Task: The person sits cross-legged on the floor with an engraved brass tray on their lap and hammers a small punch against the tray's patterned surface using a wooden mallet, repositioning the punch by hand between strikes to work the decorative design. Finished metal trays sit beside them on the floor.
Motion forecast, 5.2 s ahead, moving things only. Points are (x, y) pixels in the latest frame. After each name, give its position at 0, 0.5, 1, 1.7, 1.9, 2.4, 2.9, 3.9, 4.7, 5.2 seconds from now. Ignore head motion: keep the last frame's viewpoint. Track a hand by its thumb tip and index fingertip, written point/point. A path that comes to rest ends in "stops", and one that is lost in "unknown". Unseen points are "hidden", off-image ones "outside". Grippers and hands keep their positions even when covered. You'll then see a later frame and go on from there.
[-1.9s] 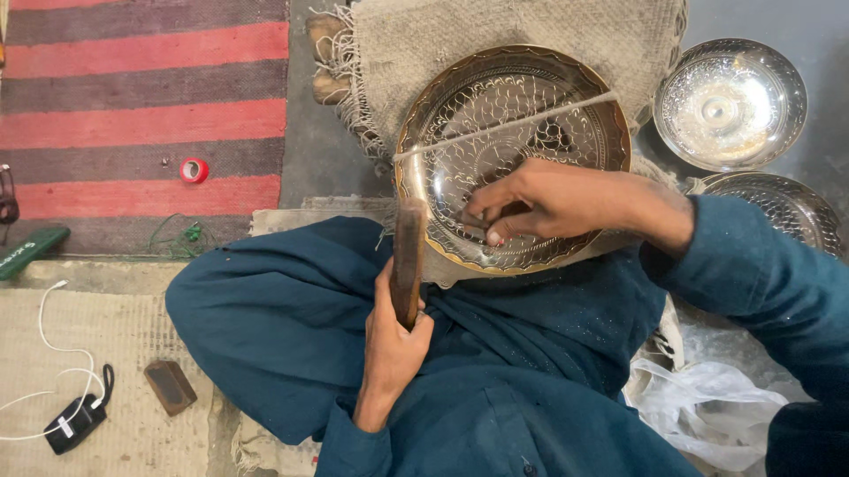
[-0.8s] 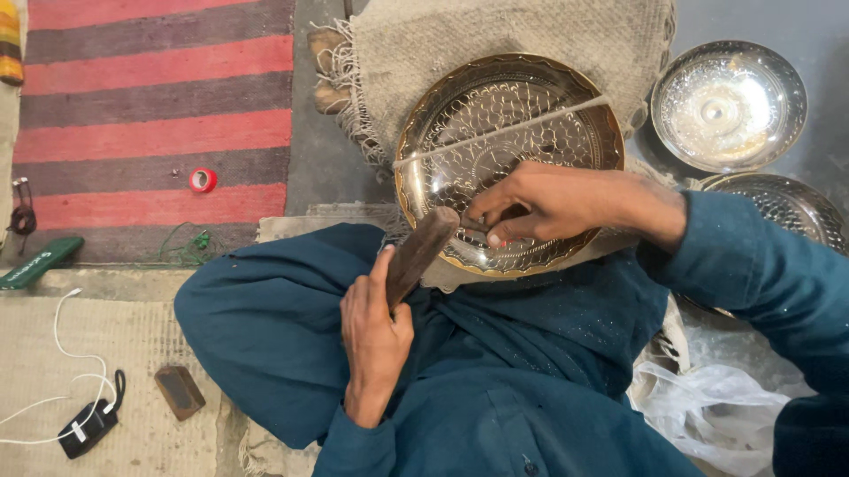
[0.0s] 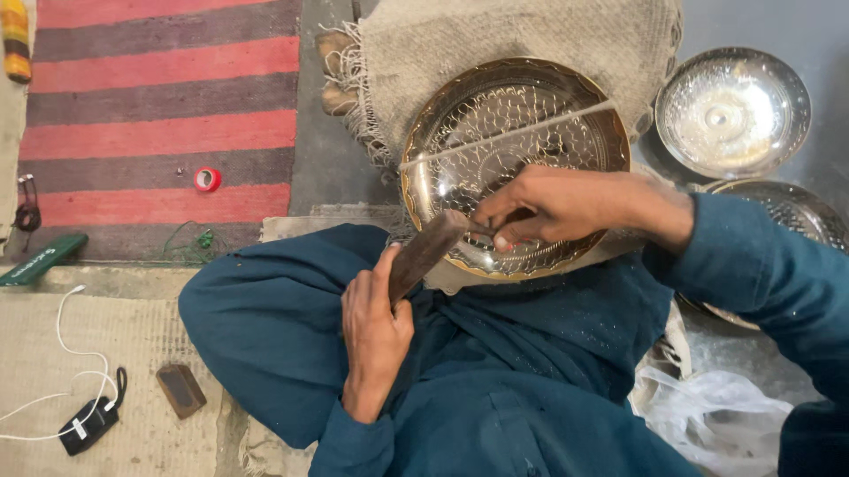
wooden mallet stick: (419, 260) (373, 260) (395, 264) (423, 278) (419, 277) (402, 279) (390, 372) (402, 334) (376, 360) (326, 288)
small metal punch: (482, 231) (481, 232) (472, 231) (474, 238) (473, 240) (480, 220) (680, 79) (641, 75) (409, 187) (413, 192)
left hand: (398, 298)/(387, 242) (398, 296)/(381, 240) (412, 303)/(384, 251) (419, 318)/(393, 264) (414, 322)/(390, 266) (404, 316)/(380, 260) (379, 406)/(372, 349) (402, 159)/(395, 151) (367, 374)/(367, 365) (366, 326)/(346, 287)
right hand: (499, 252)/(473, 228) (497, 251)/(470, 227) (488, 251)/(461, 229) (493, 260)/(467, 246) (493, 261)/(464, 248) (491, 237)/(468, 227) (657, 95)/(664, 76) (647, 95)/(641, 73) (422, 209)/(401, 187) (421, 217)/(406, 193)

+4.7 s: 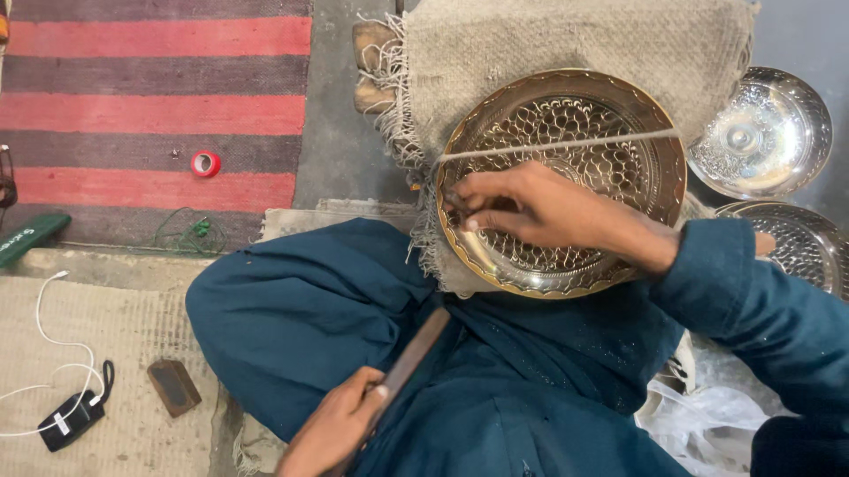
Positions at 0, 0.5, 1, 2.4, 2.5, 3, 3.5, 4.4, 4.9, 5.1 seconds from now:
wooden mallet stick: (398, 375) (359, 303) (370, 263) (360, 249) (382, 251) (362, 243) (386, 246) (342, 248) (381, 248) (379, 254)
small metal punch: (458, 203) (461, 208) (461, 209) (460, 212) (459, 212) (458, 212) (462, 213) (455, 210) (454, 215) (451, 222)
left hand: (387, 388)/(385, 378) (394, 343)/(373, 300) (378, 306)/(357, 250) (363, 291)/(347, 230) (363, 291)/(346, 228) (362, 282)/(344, 221) (369, 282)/(345, 221) (376, 295)/(329, 240) (365, 302)/(346, 242) (362, 309)/(344, 247)
right hand: (471, 228)/(449, 202) (469, 236)/(453, 208) (470, 233)/(451, 206) (470, 236)/(450, 210) (469, 237)/(450, 213) (470, 236)/(450, 206) (472, 239)/(456, 214) (466, 233)/(452, 201) (467, 242)/(445, 221) (466, 245)/(441, 226)

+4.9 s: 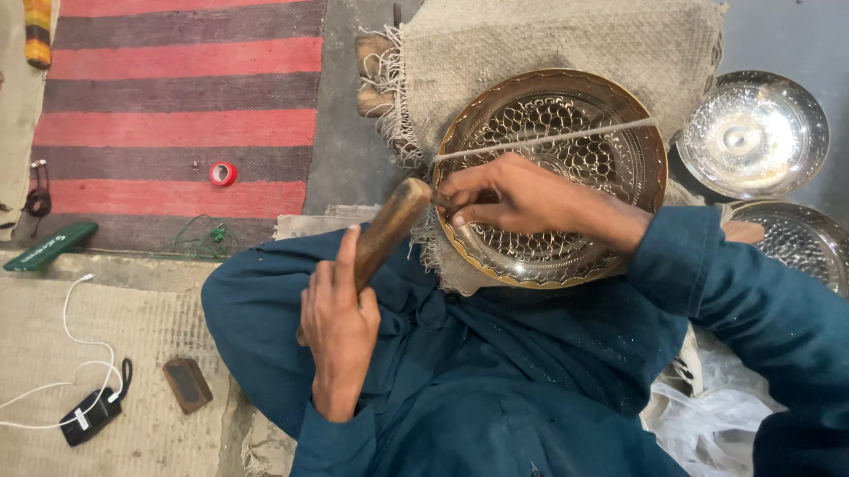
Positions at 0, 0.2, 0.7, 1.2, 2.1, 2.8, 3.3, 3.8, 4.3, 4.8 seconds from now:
wooden mallet stick: (381, 240) (379, 246) (345, 275) (395, 393) (411, 391) (411, 391) (411, 391) (405, 380) (391, 250) (452, 187)
small metal punch: (446, 203) (442, 209) (486, 161) (595, 164) (634, 194) (656, 169) (739, 193) (576, 202) (540, 204) (546, 198)
engraved brass tray: (549, 178) (549, 178) (549, 178) (549, 178) (532, 178) stops
left hand: (364, 287)/(346, 228) (362, 295)/(345, 234) (362, 317)/(341, 270) (375, 431)/(379, 377) (440, 233)/(431, 237) (432, 163)/(432, 144) (380, 283)/(383, 280) (381, 405)/(394, 372) (396, 299)/(393, 257) (403, 216)/(426, 155)
right hand: (457, 228)/(437, 209) (456, 230)/(433, 214) (487, 183)/(476, 172) (601, 162)/(597, 141) (637, 184)/(644, 195) (634, 154)/(655, 138) (741, 198)/(747, 195) (562, 219)/(569, 194) (537, 217)/(545, 187) (537, 212)/(549, 182)

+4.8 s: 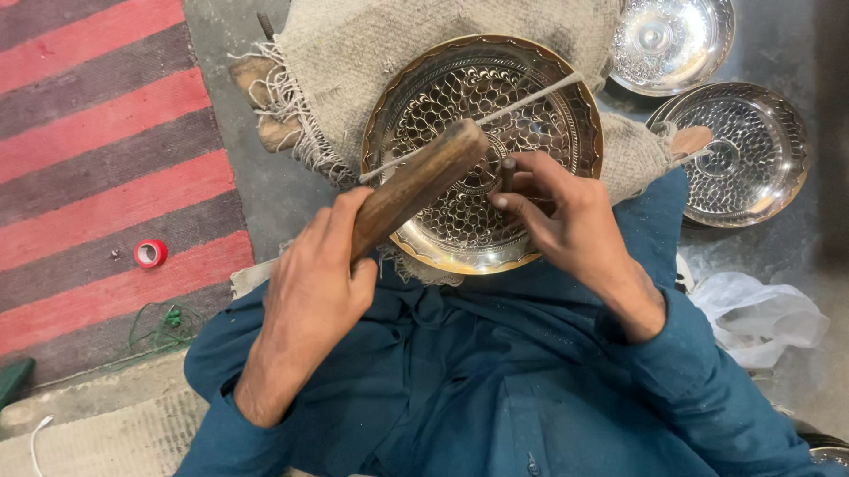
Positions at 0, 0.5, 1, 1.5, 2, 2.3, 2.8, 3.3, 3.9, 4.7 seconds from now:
wooden mallet stick: (402, 199) (412, 160) (396, 194) (399, 196) (410, 176) (411, 168) (415, 179) (411, 187) (415, 186) (423, 159)
left hand: (362, 257)/(361, 184) (374, 229)/(376, 135) (361, 228)/(381, 149) (361, 226)/(383, 153) (364, 226)/(386, 152) (371, 230)/(384, 150) (374, 233)/(386, 148) (366, 227)/(390, 146) (376, 250)/(382, 169) (370, 229)/(400, 150)

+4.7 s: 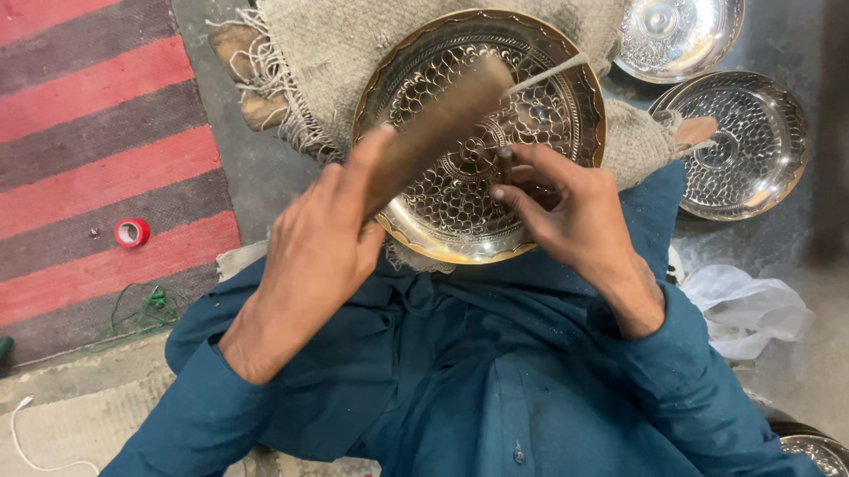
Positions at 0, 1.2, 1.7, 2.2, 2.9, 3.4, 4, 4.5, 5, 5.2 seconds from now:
wooden mallet stick: (417, 143) (419, 144) (418, 160) (395, 157) (398, 149) (419, 146) (427, 147) (420, 135) stops
left hand: (359, 217)/(392, 133) (360, 213)/(388, 131) (368, 228)/(378, 137) (373, 239)/(364, 144) (367, 236)/(365, 137) (366, 224)/(381, 119) (358, 220)/(393, 134) (356, 216)/(391, 130) (367, 219)/(384, 123) (359, 218)/(394, 132)

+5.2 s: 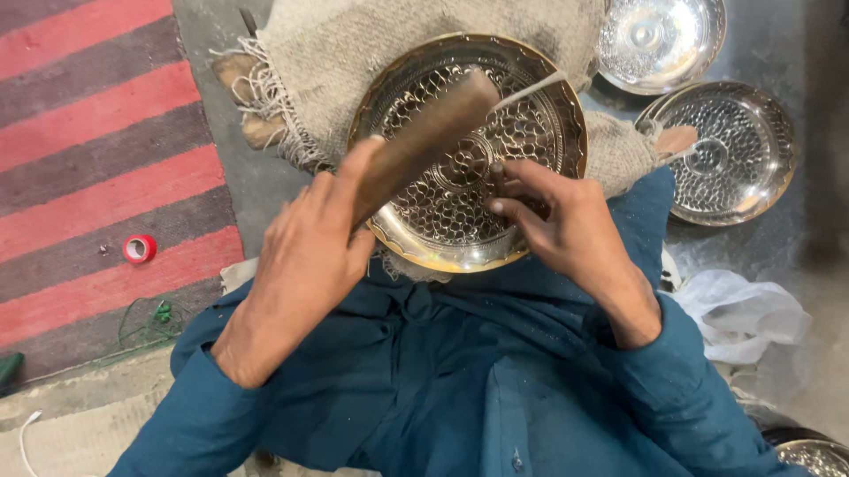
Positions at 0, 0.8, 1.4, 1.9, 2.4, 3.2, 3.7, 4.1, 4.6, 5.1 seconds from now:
wooden mallet stick: (409, 152) (396, 169) (416, 168) (370, 234) (428, 379) (428, 379) (415, 373) (377, 371) (367, 247) (362, 206)
small metal punch: (497, 184) (483, 182) (493, 182) (608, 132) (631, 95) (606, 138) (466, 180) (464, 181) (461, 186) (459, 187)
left hand: (352, 229)/(382, 148) (364, 244)/(363, 151) (358, 243)/(381, 155) (346, 307)/(350, 227) (395, 302)/(387, 303) (379, 226)/(364, 208) (410, 409)/(395, 361) (372, 414)/(364, 365) (373, 306)/(349, 251) (351, 267)/(328, 189)
right hand: (499, 207)/(498, 169) (490, 204)/(483, 165) (493, 207)/(485, 165) (591, 149)/(593, 121) (624, 113)/(620, 78) (605, 161)/(607, 122) (468, 204)/(462, 176) (469, 206)/(456, 174) (469, 206)/(462, 171) (465, 208)/(455, 170)

